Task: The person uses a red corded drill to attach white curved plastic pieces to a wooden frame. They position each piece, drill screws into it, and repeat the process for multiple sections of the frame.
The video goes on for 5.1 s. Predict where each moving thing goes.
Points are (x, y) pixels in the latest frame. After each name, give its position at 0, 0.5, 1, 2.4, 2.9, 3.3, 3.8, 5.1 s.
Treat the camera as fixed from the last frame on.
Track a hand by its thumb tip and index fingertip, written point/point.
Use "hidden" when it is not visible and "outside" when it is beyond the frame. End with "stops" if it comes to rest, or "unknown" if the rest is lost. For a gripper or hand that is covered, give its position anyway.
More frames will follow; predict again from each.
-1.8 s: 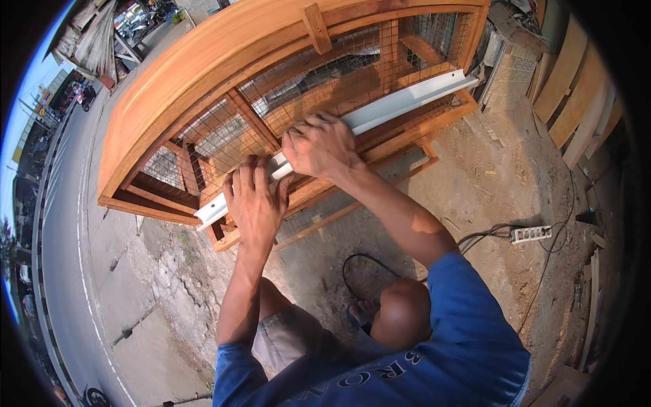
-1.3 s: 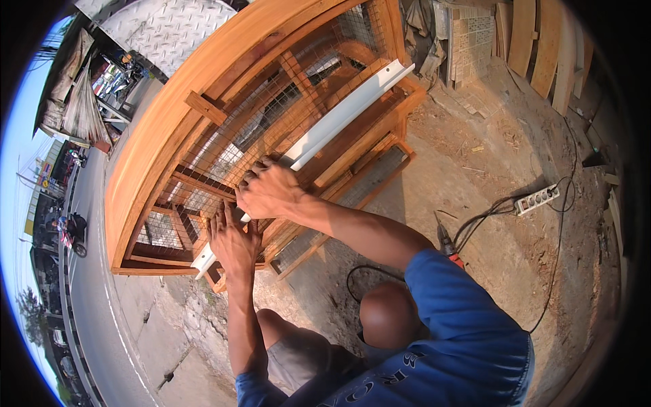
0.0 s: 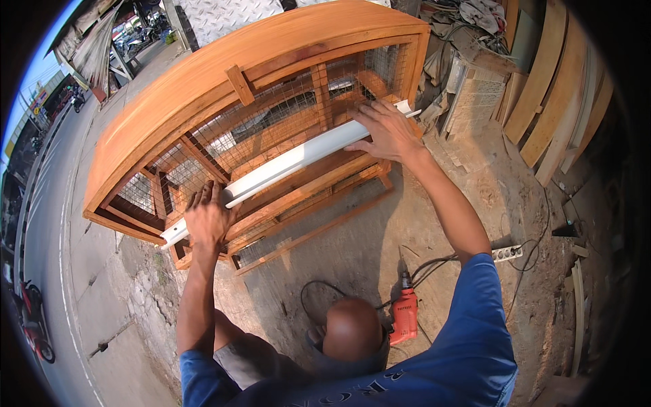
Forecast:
left hand: (239, 200)/(214, 182) (239, 200)/(215, 180) (236, 203)/(211, 182) (252, 198)/(219, 180) (253, 199)/(219, 178) (253, 198)/(219, 181) (252, 199)/(220, 185) (244, 195)/(216, 176)
right hand: (348, 151)/(352, 112) (342, 132)/(353, 113) (343, 111)/(354, 117) (312, 153)/(316, 138) (275, 163)/(290, 139) (289, 145)/(289, 140) (289, 145)/(293, 145) (406, 104)/(395, 105)

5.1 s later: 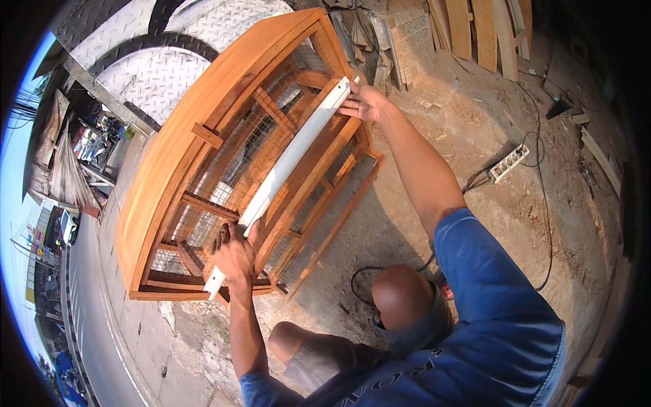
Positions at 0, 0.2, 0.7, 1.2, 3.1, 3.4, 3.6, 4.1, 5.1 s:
left hand: (256, 224)/(228, 221) (259, 221)/(226, 212) (258, 221)/(228, 221) (260, 221)/(232, 222) (211, 339)/(215, 311) (144, 335)/(135, 327) unknown
right hand: (348, 80)/(341, 87) (345, 79)/(340, 83) (344, 94)/(338, 97) (325, 109)/(324, 110) (357, 391)/(341, 383) (341, 402)/(328, 392) (341, 396)/(328, 384) (339, 383)/(324, 370) (339, 393)/(321, 383)

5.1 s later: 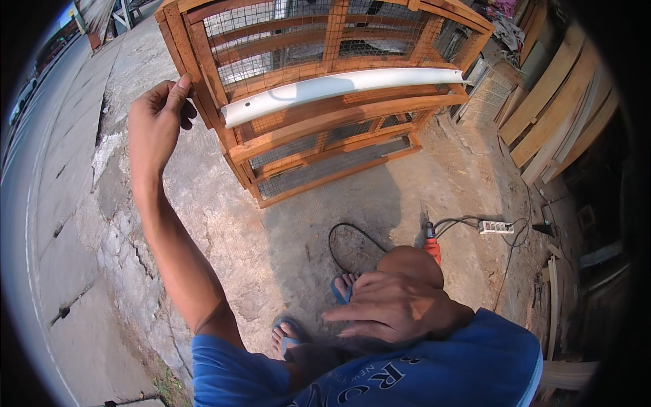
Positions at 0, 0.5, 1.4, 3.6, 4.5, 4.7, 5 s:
left hand: (189, 77)/(191, 99) (160, 59)/(165, 88) (127, 54)/(143, 83) (166, 98)/(112, 129) (398, 199)/(396, 188) (392, 204)/(391, 192) (390, 206)/(389, 199)
right hand: (347, 339)/(327, 315) (391, 180)/(383, 166) (340, 124)/(346, 102) (334, 292)/(333, 292) (443, 137)/(441, 134) (434, 79)/(434, 77) (429, 78)/(429, 80)

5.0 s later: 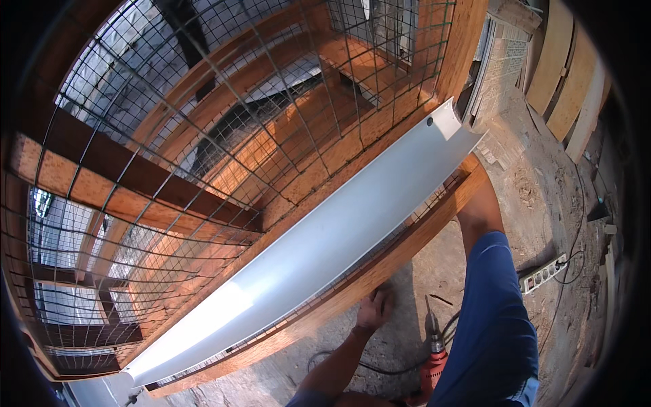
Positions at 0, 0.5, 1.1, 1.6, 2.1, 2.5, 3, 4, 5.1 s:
white curved plastic piece: hidden (549, 125) (315, 405) (261, 397) (276, 377) (286, 373) (310, 349) (356, 384) (356, 384)
left hand: (390, 300)/(386, 291) (388, 297)/(387, 288) outside (245, 365)/(256, 357) (247, 360)/(254, 351) (254, 357)/(259, 350) (272, 359)/(278, 353) (329, 358)/(330, 344) (400, 313)/(399, 311)
right hand: (401, 83)/(404, 83) (580, 98)/(566, 88) (403, 377)/(408, 376) (335, 346)/(342, 334) (391, 303)/(394, 299) (390, 306)/(391, 295) (453, 294)/(457, 285) (382, 343)/(382, 339) (444, 386)/(448, 370)

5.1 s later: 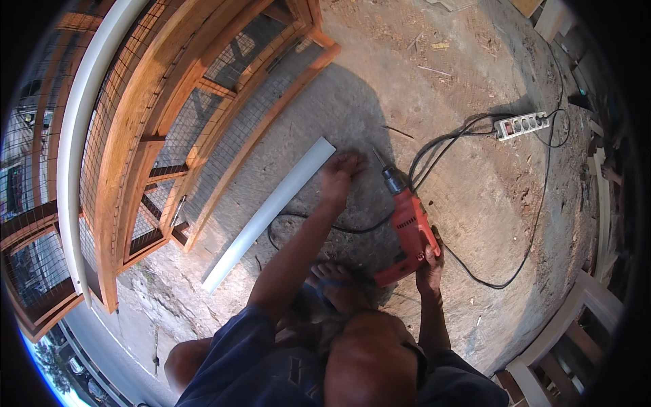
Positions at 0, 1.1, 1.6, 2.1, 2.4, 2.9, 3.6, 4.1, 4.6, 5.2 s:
red corded drill: (410, 226) (387, 210) (398, 217) (409, 244) (433, 244) (401, 212) (399, 209) (403, 213) (431, 214) (426, 205)
white curved plastic piece: (267, 212) (267, 212) (267, 212) (267, 212) (267, 212) (267, 212) (267, 212) (267, 212) (270, 207) (255, 102)
small dark screw: hidden (290, 93) (335, 97) (366, 129) (364, 121) (360, 109) (355, 94) (350, 92) (395, 94) (386, 87)
left hand: (354, 157)/(354, 157) (285, 95)/(294, 82) (328, 79)/(337, 76) (361, 115)/(373, 98) (388, 105)/(402, 99) (318, 93)/(334, 98) (351, 96)/(365, 96) (346, 100)/(358, 97) (290, 207)/(278, 189) (258, 119)/(264, 88)
right hand: (430, 249)/(432, 231) (421, 243)/(398, 221) (428, 238)/(398, 222) (430, 279)/(396, 259) (449, 280)/(420, 252) (426, 244)/(389, 227) (434, 220)/(394, 232) (437, 220)/(398, 219) (461, 230)/(422, 227) (460, 224)/(421, 217)

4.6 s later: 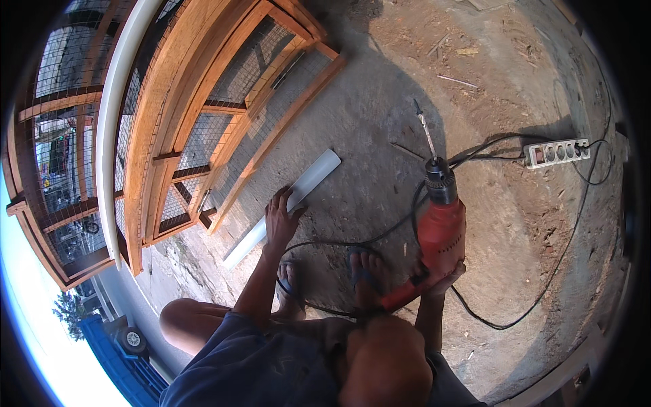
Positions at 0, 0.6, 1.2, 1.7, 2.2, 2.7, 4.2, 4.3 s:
red corded drill: (441, 236) (437, 227) (433, 225) (423, 205) (419, 199) (409, 165) (385, 144) (384, 139)
white curved plastic piece: (285, 206) (265, 116) (266, 103) (263, 106) (262, 106) (263, 104) (262, 113) (262, 110)
small dark screw: (416, 105) (402, 98) (386, 102) (354, 86) (350, 78) (332, 53) (307, 58) (306, 55)
left hand: (303, 208)/(293, 190) (270, 129)/(274, 102) (268, 113)/(277, 89) (275, 115)/(276, 96) (273, 115)/(274, 100) (272, 115)/(273, 100) (276, 120)/(276, 106) (277, 120)/(276, 106)
right hand: (465, 261)/(427, 249) (462, 255)/(425, 239) (457, 254)/(429, 230) (451, 239)/(421, 219) (449, 232)/(419, 212) (437, 197)/(415, 179) (411, 175)/(399, 159) (410, 172)/(398, 158)

